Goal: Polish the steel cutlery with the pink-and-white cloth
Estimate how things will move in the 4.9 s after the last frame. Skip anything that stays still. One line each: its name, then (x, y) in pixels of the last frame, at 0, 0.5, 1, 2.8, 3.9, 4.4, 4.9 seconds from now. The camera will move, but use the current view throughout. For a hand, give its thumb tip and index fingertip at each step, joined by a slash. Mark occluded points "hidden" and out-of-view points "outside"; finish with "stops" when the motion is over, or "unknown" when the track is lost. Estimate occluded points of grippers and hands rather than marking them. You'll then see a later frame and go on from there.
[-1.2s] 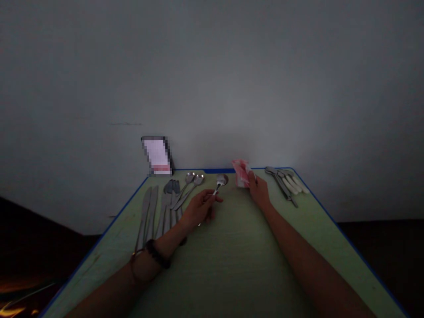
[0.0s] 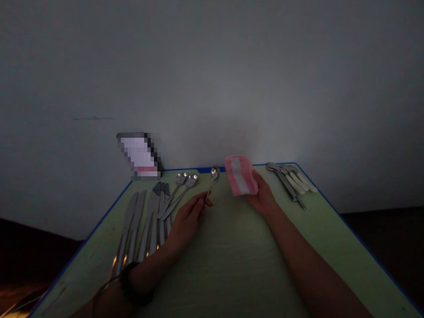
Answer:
steel spoon: (209, 191) (217, 206) (216, 208) (220, 201) (220, 203) (221, 204) (218, 201)
pink-and-white cloth: (241, 176) (247, 171) (231, 186) hidden (235, 185) (235, 186) (226, 191)
left hand: (206, 200)/(210, 194) (218, 209)/(219, 203) (218, 213)/(219, 206) (216, 213)/(220, 218) stops
right hand: (253, 172)/(245, 172) (247, 176)/(250, 169) (237, 183)/(239, 178) unknown

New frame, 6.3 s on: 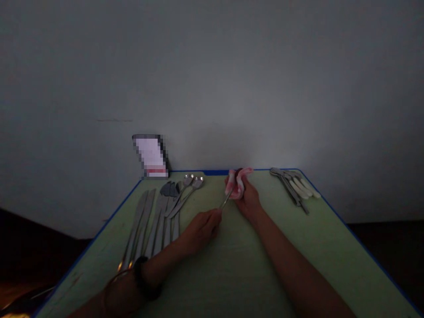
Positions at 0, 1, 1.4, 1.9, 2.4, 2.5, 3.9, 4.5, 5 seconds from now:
pink-and-white cloth: (237, 183) (242, 184) (239, 186) (240, 185) (239, 185) (239, 186) (244, 188) (225, 195) (238, 188)
left hand: (221, 213)/(216, 231) (222, 221)/(216, 239) (215, 211)/(211, 230) (217, 211)/(210, 234) (221, 216)/(213, 244) (223, 219)/(214, 247) (222, 217)/(214, 244) (219, 219)/(216, 235) (221, 224)/(214, 242)
right hand: (242, 175)/(237, 174) (247, 175)/(236, 178) (240, 179)/(235, 178) (251, 174)/(239, 174) (245, 174)/(236, 176) (242, 175)/(236, 178) (245, 178)/(238, 181) (231, 183)/(221, 189) (244, 176)/(235, 181)

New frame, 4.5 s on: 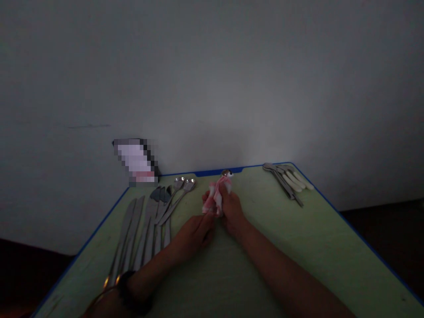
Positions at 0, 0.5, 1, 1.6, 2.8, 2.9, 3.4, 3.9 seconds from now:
pink-and-white cloth: (217, 195) (230, 187) (221, 194) (230, 186) (231, 184) (230, 184) (232, 185) (234, 186)
left hand: (212, 221)/(210, 238) (214, 226)/(207, 246) (213, 227)/(208, 240) (219, 226)/(210, 245) (218, 225)/(220, 216) (218, 225)/(220, 215) (216, 215)/(219, 206) (218, 219)/(221, 208)
right hand: (221, 182)/(211, 190) (235, 174)/(227, 179) (222, 181)/(215, 188) (234, 173)/(227, 177) (234, 173)/(228, 176) (234, 173)/(228, 176) (243, 170)/(230, 173) (246, 172)/(230, 174)

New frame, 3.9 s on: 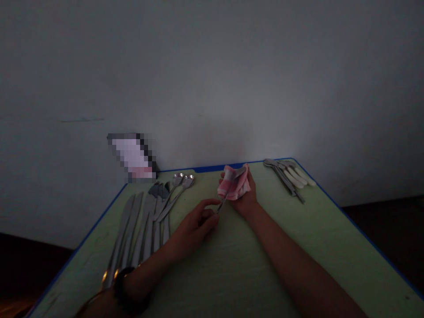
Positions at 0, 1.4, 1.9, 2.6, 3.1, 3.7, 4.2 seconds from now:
steel spoon: (223, 201) (222, 199) (222, 199) (222, 198) (217, 194) (215, 194) (220, 198)
left hand: (217, 216)/(221, 205) (217, 212)/(224, 211) (215, 210)/(221, 209) (215, 214)/(214, 223) (212, 208)/(208, 222) (211, 207)/(210, 218) (214, 210)/(218, 221)

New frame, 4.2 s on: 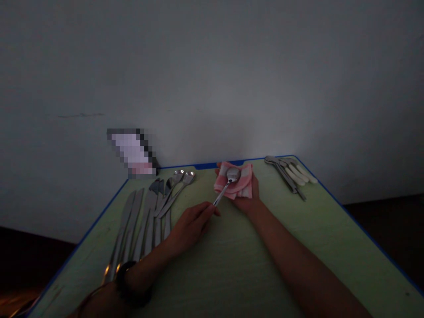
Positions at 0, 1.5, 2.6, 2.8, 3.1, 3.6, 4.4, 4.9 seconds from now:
steel spoon: (221, 194) (222, 200) (224, 201) (224, 201) (223, 202) (218, 196) (217, 203) (218, 209)
pink-and-white cloth: (234, 180) (231, 182) (232, 184) (232, 184) (232, 185) (229, 178) (224, 182) (223, 184)
left hand: (215, 206)/(218, 217) (216, 213)/(221, 221) (218, 218)/(222, 225) (218, 217)/(221, 225) (218, 218)/(219, 226) (215, 210)/(219, 217) (219, 214)/(218, 223) (220, 216)/(220, 228)
right hand: (249, 165)/(227, 165) (234, 165)/(229, 172) (234, 166)/(233, 175) (236, 166)/(234, 175) (234, 166)/(231, 174) (243, 163)/(227, 167) (226, 177)/(218, 173) (224, 178)/(220, 174)

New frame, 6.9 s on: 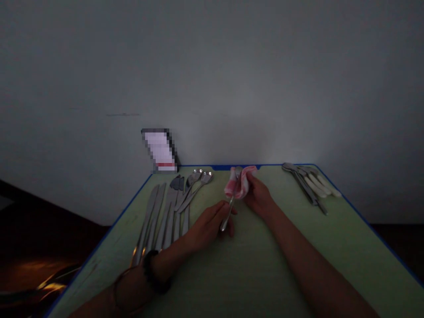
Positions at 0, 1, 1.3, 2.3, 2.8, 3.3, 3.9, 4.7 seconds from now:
steel spoon: (231, 202) (229, 196) (234, 196) (232, 196) (233, 193) (235, 195) (235, 197) (239, 201)
pink-and-white cloth: (239, 181) (242, 176) (247, 179) (247, 173) (243, 179) (242, 180) (245, 178) (246, 179)
left hand: (229, 205)/(235, 215) (230, 208)/(236, 212) (228, 204)/(231, 214) (230, 209)/(234, 204) (230, 211)/(235, 199) (231, 212)/(238, 210) (230, 212)/(239, 212) (236, 224)/(231, 236)
right hand: (247, 172)/(242, 173) (255, 173)/(249, 169) (251, 175)/(248, 172) (255, 168)/(248, 166) (252, 169)/(245, 168) (243, 175)/(242, 173) (246, 173)/(243, 169) (256, 168)/(246, 167)

